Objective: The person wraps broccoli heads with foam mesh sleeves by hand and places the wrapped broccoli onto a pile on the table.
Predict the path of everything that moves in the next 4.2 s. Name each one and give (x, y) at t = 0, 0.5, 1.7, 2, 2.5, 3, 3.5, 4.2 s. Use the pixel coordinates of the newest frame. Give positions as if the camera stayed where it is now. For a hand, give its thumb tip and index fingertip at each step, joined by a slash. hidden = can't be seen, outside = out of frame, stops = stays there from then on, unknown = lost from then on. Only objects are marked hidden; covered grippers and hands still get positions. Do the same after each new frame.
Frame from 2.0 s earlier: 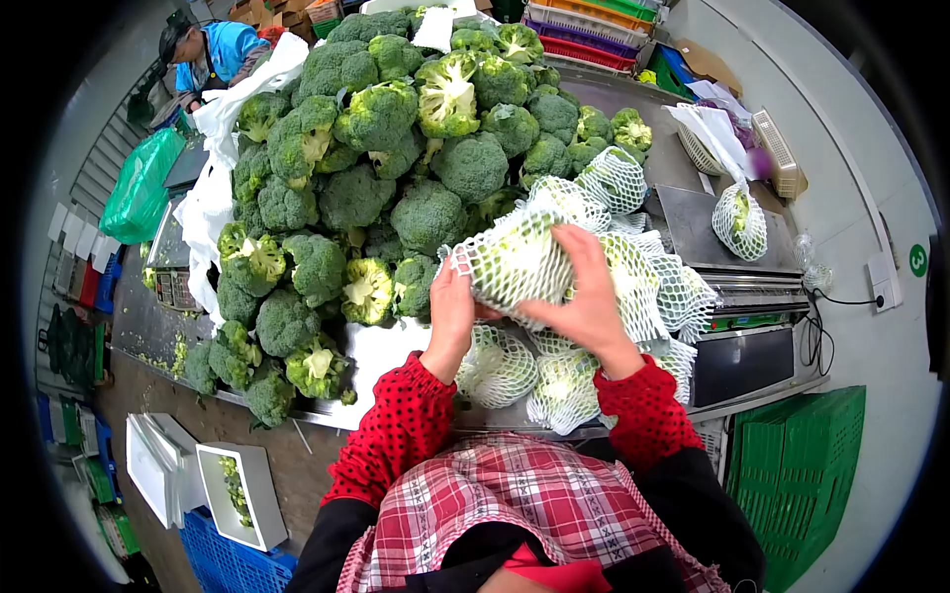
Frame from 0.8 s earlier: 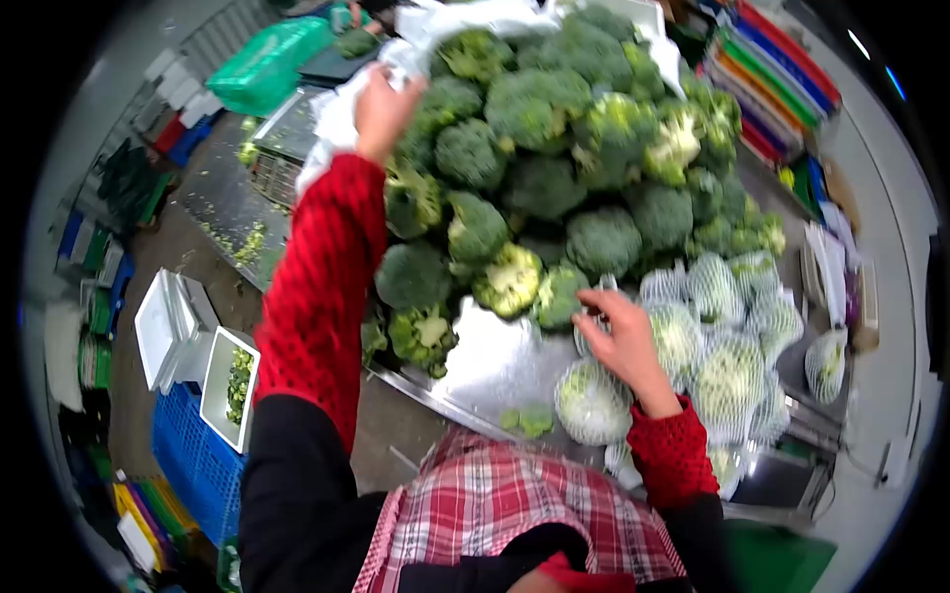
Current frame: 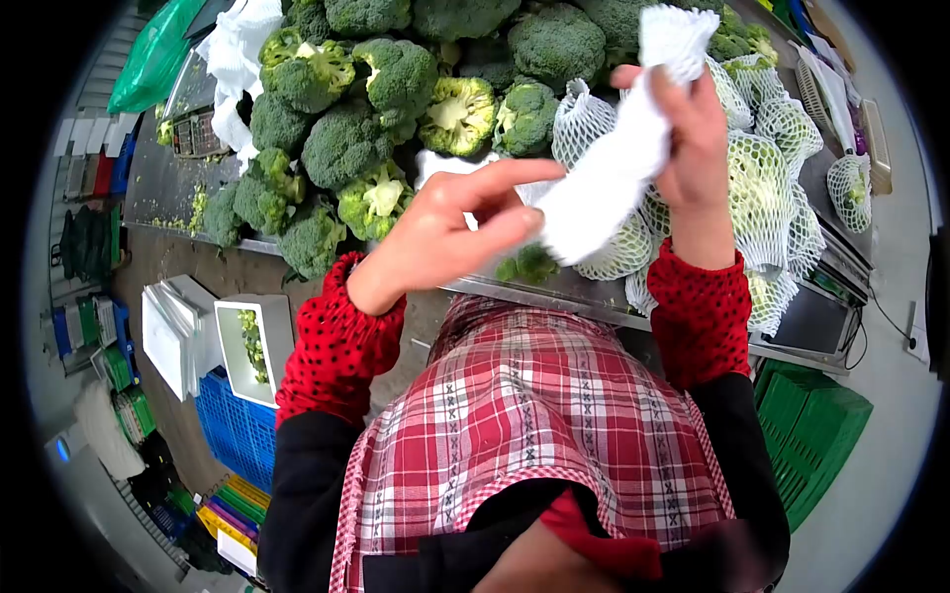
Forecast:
small broccoli piece: (527, 265) (492, 226) hidden hidden hidden hidden hidden hidden
broccoli head: outside outside outside outside outside (532, 212) (545, 288) (811, 134)
white foam mesh sleeve: (623, 148) (590, 389) (536, 275) (497, 102) outside (530, 223) (543, 288) (811, 134)
left hand: (524, 212)/(545, 163) (494, 240)/(483, 201) (489, 155)/(491, 177) (399, 104)/(428, 62) outside (446, 157)/(477, 158) (516, 254)/(539, 247) (768, 161)/(740, 97)
right hand: (666, 67)/(650, 47) (488, 380)/(461, 365) (590, 253)/(561, 235) (548, 75)/(542, 58) outside (606, 145)/(564, 151) (592, 247)/(598, 198) (855, 159)/(827, 123)

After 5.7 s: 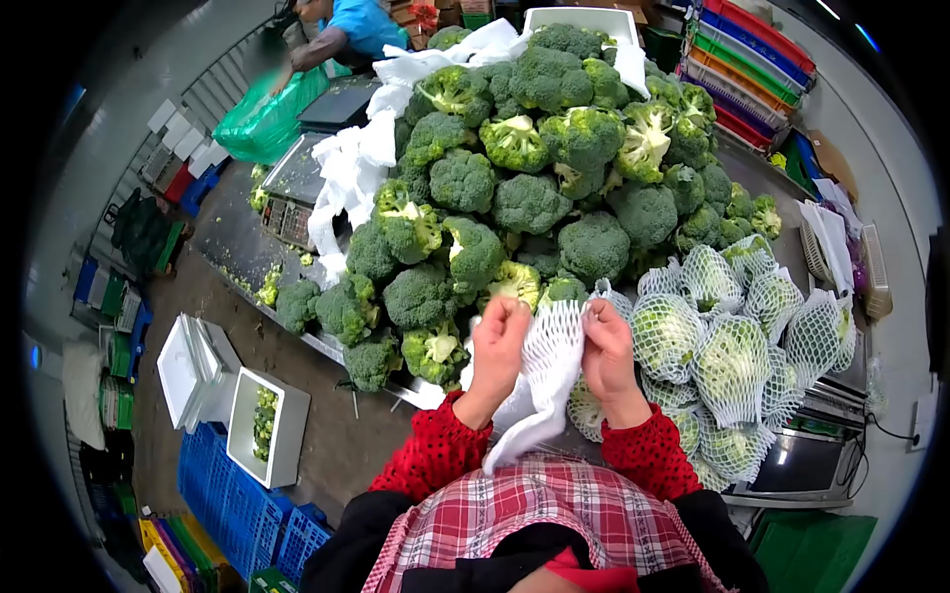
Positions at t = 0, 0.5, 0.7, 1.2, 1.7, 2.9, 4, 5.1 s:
broccoli head: (585, 144) (585, 144) (585, 144) (585, 144) (566, 183) (518, 417) (641, 414) (641, 414)
white foam mesh sleeve: (543, 371) (597, 339) (577, 278) (598, 188) (558, 207) (516, 417) (641, 414) (641, 414)
white foam mesh sleeve: hidden hidden hidden hidden hidden hidden (393, 57) (591, 357)
left hand: (522, 305)/(523, 318) (550, 356)/(562, 349) (558, 268)/(570, 248) (574, 136)/(589, 100) (534, 165)/(544, 145) (476, 388)/(503, 388) (391, 78)/(375, 72) (536, 289)/(539, 296)
right hand: (585, 317)/(583, 309) (654, 291)/(642, 267) (617, 246)/(626, 241) (643, 184)/(632, 168) (606, 215)/(605, 208) (568, 412)/(568, 390) (674, 384)/(692, 355) (642, 278)/(630, 285)

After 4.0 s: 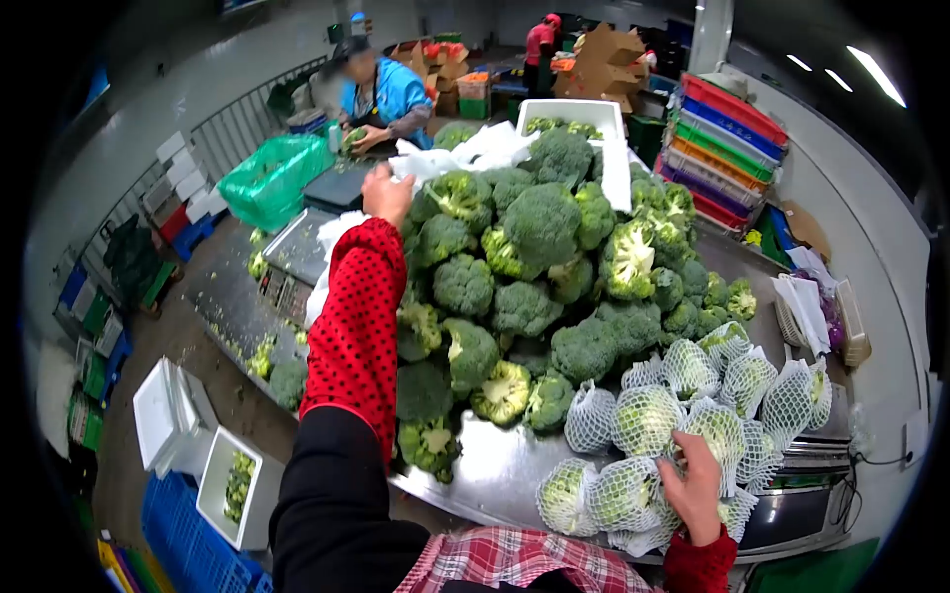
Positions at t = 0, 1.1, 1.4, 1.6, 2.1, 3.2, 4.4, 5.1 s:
broccoli head: (542, 222) (542, 222) (542, 222) (542, 222) (536, 227) (581, 525) (760, 410) (760, 410)
white foam mesh sleeve: (416, 163) (583, 450) (598, 403) (582, 341) (556, 244) (581, 525) (760, 410) (760, 410)
white foam mesh sleeve: hidden hidden hidden hidden hidden hidden (587, 285) (541, 472)
left hand: (405, 177)/(390, 168) (537, 394)/(539, 400) (562, 409)/(565, 408) (534, 344)/(542, 324) (527, 279)/(516, 269) (546, 494)/(568, 489) (560, 303)/(565, 287) (482, 408)/(492, 419)
right hand: (658, 466)/(673, 440) (629, 381)/(618, 388) (628, 378)/(606, 367) (601, 329)/(597, 320) (567, 194)/(557, 183) (612, 541)/(636, 489) (598, 315)/(616, 267) (545, 477)/(527, 460)

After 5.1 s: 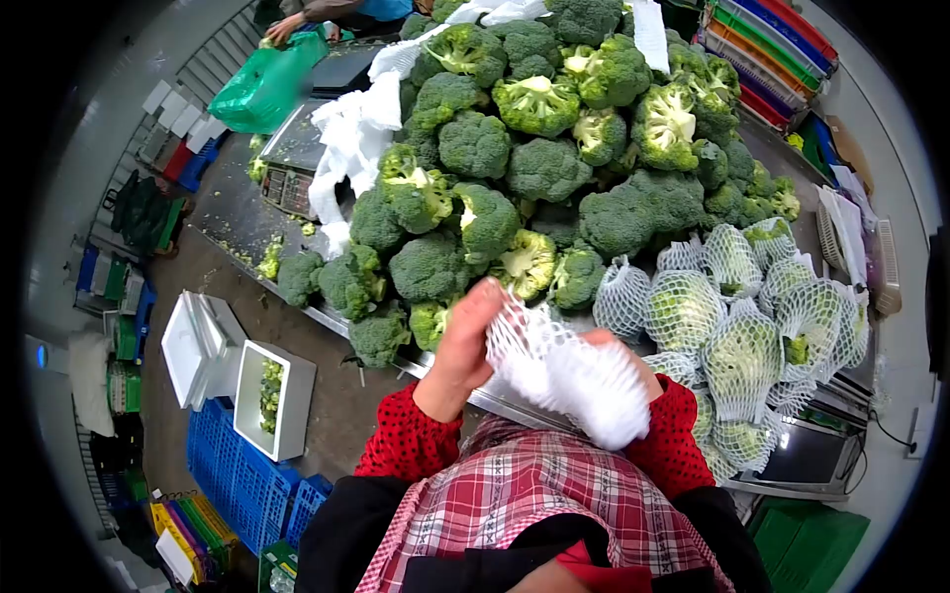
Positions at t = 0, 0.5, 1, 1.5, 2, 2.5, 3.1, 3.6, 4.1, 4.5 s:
broccoli head: (419, 197) (419, 197) (407, 190) (539, 370) (544, 428) (797, 247) (776, 238) (760, 232) stops
white foam mesh sleeve: (564, 371) (437, 250) (423, 205) (537, 375) (544, 428) (799, 248) (776, 238) (760, 232) stops
white foam mesh sleeve: (650, 34) (650, 34) (650, 34) (650, 34) (650, 34) (650, 34) (651, 29) (604, 157) (589, 363) (532, 379)
left hand: (493, 286)/(506, 299) (413, 273)/(424, 256) (383, 247)/(389, 233) (478, 330)/(500, 321) (541, 396)/(558, 395) (710, 441)/(708, 441) (607, 191)/(602, 187) (584, 217)/(605, 186) (564, 335)/(564, 325) (495, 376)/(511, 376)
right hand: (569, 373)/(548, 351) (439, 195)/(439, 164) (417, 138)/(425, 142) (587, 312)/(564, 310) (606, 424)/(599, 382) (821, 244)/(816, 235) (662, 67)/(654, 59) (617, 206)/(616, 224) (624, 272)/(605, 272) (554, 311)/(535, 313)

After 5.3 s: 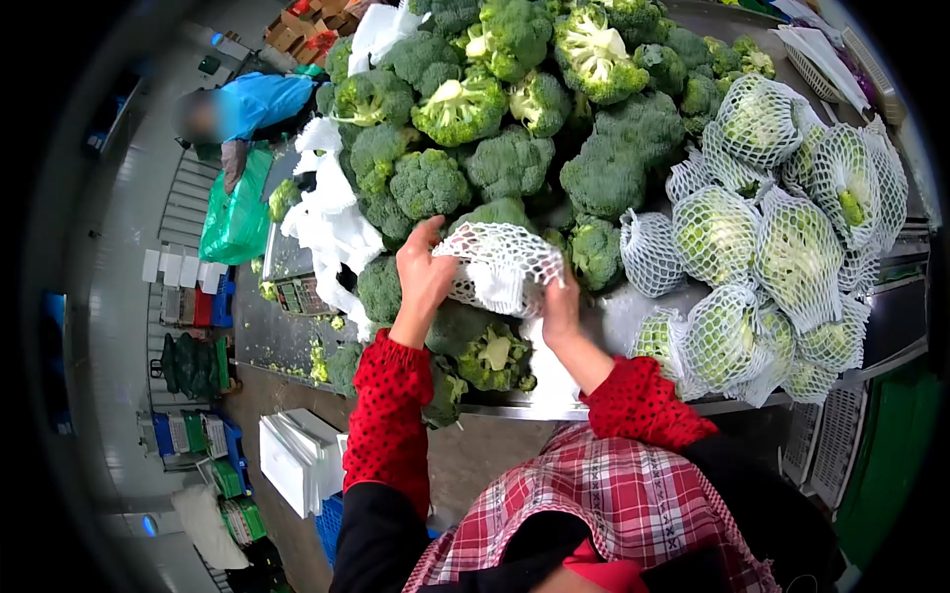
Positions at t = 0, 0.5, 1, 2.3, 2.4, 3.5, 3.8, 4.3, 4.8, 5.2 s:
broccoli head: (494, 242) (527, 278) (591, 423) (770, 145) (776, 155) stops
white foam mesh sleeve: (499, 267) (527, 281) (591, 425) (770, 145) (776, 155) stops
broccoli head: (429, 182) (429, 182) (429, 182) (429, 182) (429, 182) (429, 182) (429, 182) (499, 269) (611, 391) (608, 394)
white foam mesh sleeve: hidden hidden hidden (290, 205) (299, 196) (565, 290) (604, 417) (495, 274) (619, 395) (611, 392)
left hand: (450, 246)/(441, 223) (475, 256)/(469, 262) (529, 370)/(549, 377) (351, 221)/(339, 212) (319, 211)/(315, 202) (484, 373)/(495, 376) (574, 401)/(582, 375) (484, 319)/(491, 297) (548, 371)/(566, 355) (580, 393)/(594, 380)
right hand: (551, 261)/(543, 249) (580, 271)/(568, 261) (630, 361)/(613, 365) (766, 163)/(766, 109) (697, 178)/(685, 119) (571, 293)/(547, 298) (593, 351)/(571, 347) (466, 239)/(457, 224) (615, 325)/(595, 330) (610, 382)/(590, 359)

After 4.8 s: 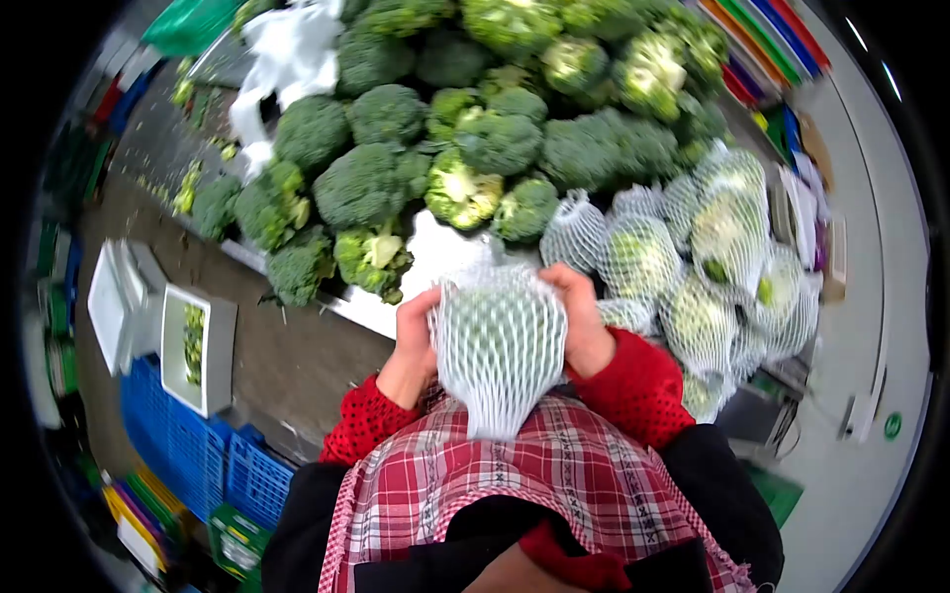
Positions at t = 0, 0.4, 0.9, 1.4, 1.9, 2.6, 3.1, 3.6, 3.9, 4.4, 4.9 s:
broccoli head: (499, 338) (483, 338) (465, 306) (474, 311) stops
white foam mesh sleeve: (499, 345) (483, 338) (465, 305) (474, 311) stops
broccoli head: (499, 139) (499, 139) (499, 139) (499, 139) (499, 139) (499, 139) (483, 142) (458, 161) (413, 214) (458, 317) (514, 268)
white foam mesh sleeve: hidden hidden hidden (445, 180) (404, 339) (511, 286) (477, 146) (458, 161) (411, 216) (457, 317) (514, 268)
left hand: (441, 289)/(465, 283) (455, 328)/(470, 322) (288, 121)/(302, 83) (422, 142)/(428, 143) (463, 226)/(458, 230) (477, 282)/(499, 269) (519, 111)/(550, 96) (453, 108)/(463, 118) (408, 123)/(430, 143) (428, 259)/(468, 271) (376, 112)/(370, 81)
right hand: (535, 277)/(511, 272) (510, 327)/(496, 296) (473, 286)/(479, 261) (454, 189)/(449, 141) (489, 259)/(489, 236) (596, 254)/(583, 238) (483, 186)/(472, 165) (524, 193)/(503, 178) (497, 246)/(495, 218) (491, 361)/(539, 294) (573, 240)/(599, 229)

